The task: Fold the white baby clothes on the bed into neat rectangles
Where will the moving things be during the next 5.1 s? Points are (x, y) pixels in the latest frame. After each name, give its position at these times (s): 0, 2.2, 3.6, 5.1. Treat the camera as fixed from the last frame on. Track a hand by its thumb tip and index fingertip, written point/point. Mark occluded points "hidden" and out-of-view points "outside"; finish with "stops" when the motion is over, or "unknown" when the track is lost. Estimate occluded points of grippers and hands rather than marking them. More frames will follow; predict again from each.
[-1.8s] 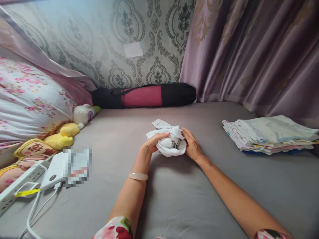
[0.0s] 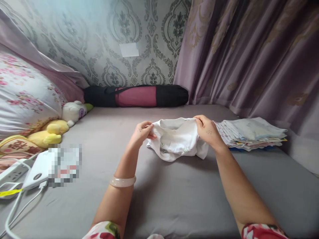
white baby shirt with bear print: (175, 139) (162, 117) (165, 118) (159, 155)
right hand: (196, 120)/(191, 119) (192, 86)/(192, 90) (194, 90)/(190, 92) (178, 118)/(177, 120)

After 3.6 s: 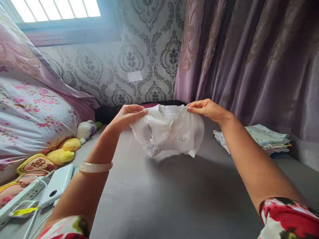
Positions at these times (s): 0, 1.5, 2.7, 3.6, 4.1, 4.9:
white baby shirt with bear print: (168, 131) (166, 167) (164, 166) (164, 161) stops
left hand: (144, 108)/(145, 111) (144, 133)/(144, 134) (153, 137)/(152, 138) (143, 137)/(141, 141) (127, 148)/(129, 148) (129, 140)/(128, 141)
right hand: (190, 107)/(187, 108) (180, 130)/(179, 132) (170, 137)/(170, 137) (178, 134)/(179, 139) (190, 155)/(195, 157) (201, 141)/(200, 142)

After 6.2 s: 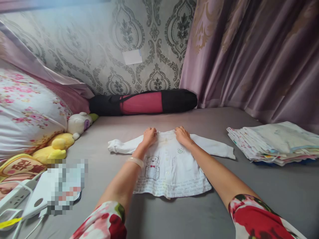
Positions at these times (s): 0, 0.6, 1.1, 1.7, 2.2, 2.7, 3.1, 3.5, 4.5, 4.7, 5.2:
white baby shirt with bear print: (168, 162) (167, 158) (165, 157) (168, 156) stops
left hand: (154, 133)/(156, 132) (155, 131)/(156, 130) (155, 132)/(155, 130) (150, 142)/(149, 136) (138, 138)/(137, 132) (119, 144)/(116, 145) (111, 143)/(107, 141) (138, 167)/(134, 168) (183, 180)/(184, 176) (199, 185)/(200, 182) (182, 155)/(181, 157)
right hand: (177, 132)/(176, 132) (175, 133)/(175, 128) (167, 137)/(171, 131) (188, 140)/(188, 135) (194, 139)/(192, 134) (219, 143)/(219, 141) (221, 142)/(221, 141) (203, 159)/(202, 157) (195, 149)/(190, 146) (195, 144)/(189, 144) (199, 154)/(188, 145)

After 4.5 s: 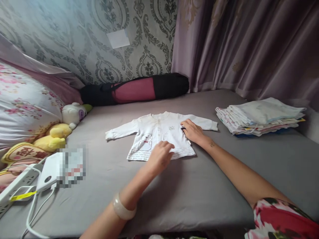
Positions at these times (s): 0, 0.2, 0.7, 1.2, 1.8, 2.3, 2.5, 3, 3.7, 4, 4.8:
left hand: (173, 152)/(175, 149) (187, 156)/(189, 154) (173, 132)/(172, 135) (173, 147)/(171, 139) (132, 156)/(136, 145) (140, 134)/(136, 138) (141, 133)/(134, 138) (137, 134)/(136, 136) (141, 151)/(137, 149) (162, 163)/(160, 160) (160, 146)/(164, 145)
right hand: (186, 128)/(182, 126) (186, 124)/(181, 125) (189, 131)/(180, 125) (181, 129)/(179, 129) (193, 139)/(190, 138) (184, 127)/(186, 128) (182, 127)/(184, 129) (187, 127)/(188, 128) (182, 145)/(182, 144) (165, 160)/(167, 161) (171, 142)/(168, 142)

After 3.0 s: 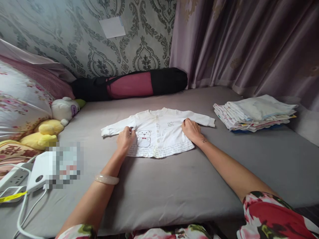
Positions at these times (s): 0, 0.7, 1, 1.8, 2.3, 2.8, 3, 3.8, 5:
left hand: (134, 131)/(132, 133) (138, 148)/(134, 146) (161, 160)/(158, 157) (158, 143)/(162, 142) (171, 145)/(167, 134) (174, 145)/(168, 134) (174, 143)/(168, 135) (172, 143)/(165, 132) (141, 129)/(142, 126)
right hand: (184, 123)/(185, 125) (180, 141)/(180, 141) (163, 156)/(165, 157) (168, 138)/(165, 139) (168, 135)/(165, 128) (166, 120)/(167, 115) (170, 112)/(168, 113) (166, 108)/(166, 108) (148, 116)/(146, 114)

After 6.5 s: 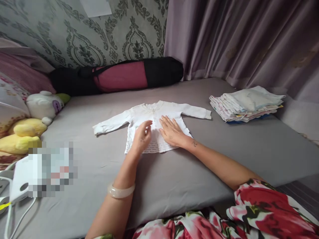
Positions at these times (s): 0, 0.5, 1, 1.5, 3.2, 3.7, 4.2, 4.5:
left hand: (150, 128)/(152, 123) (167, 139)/(164, 129) (167, 118)/(167, 117) (173, 111)/(174, 106) (179, 114)/(174, 105) (174, 112)/(173, 106) (147, 106)/(147, 105) (142, 109)/(144, 107)
right hand: (159, 130)/(158, 120) (168, 132)/(166, 122) (194, 110)/(189, 109) (203, 114)/(206, 110) unknown

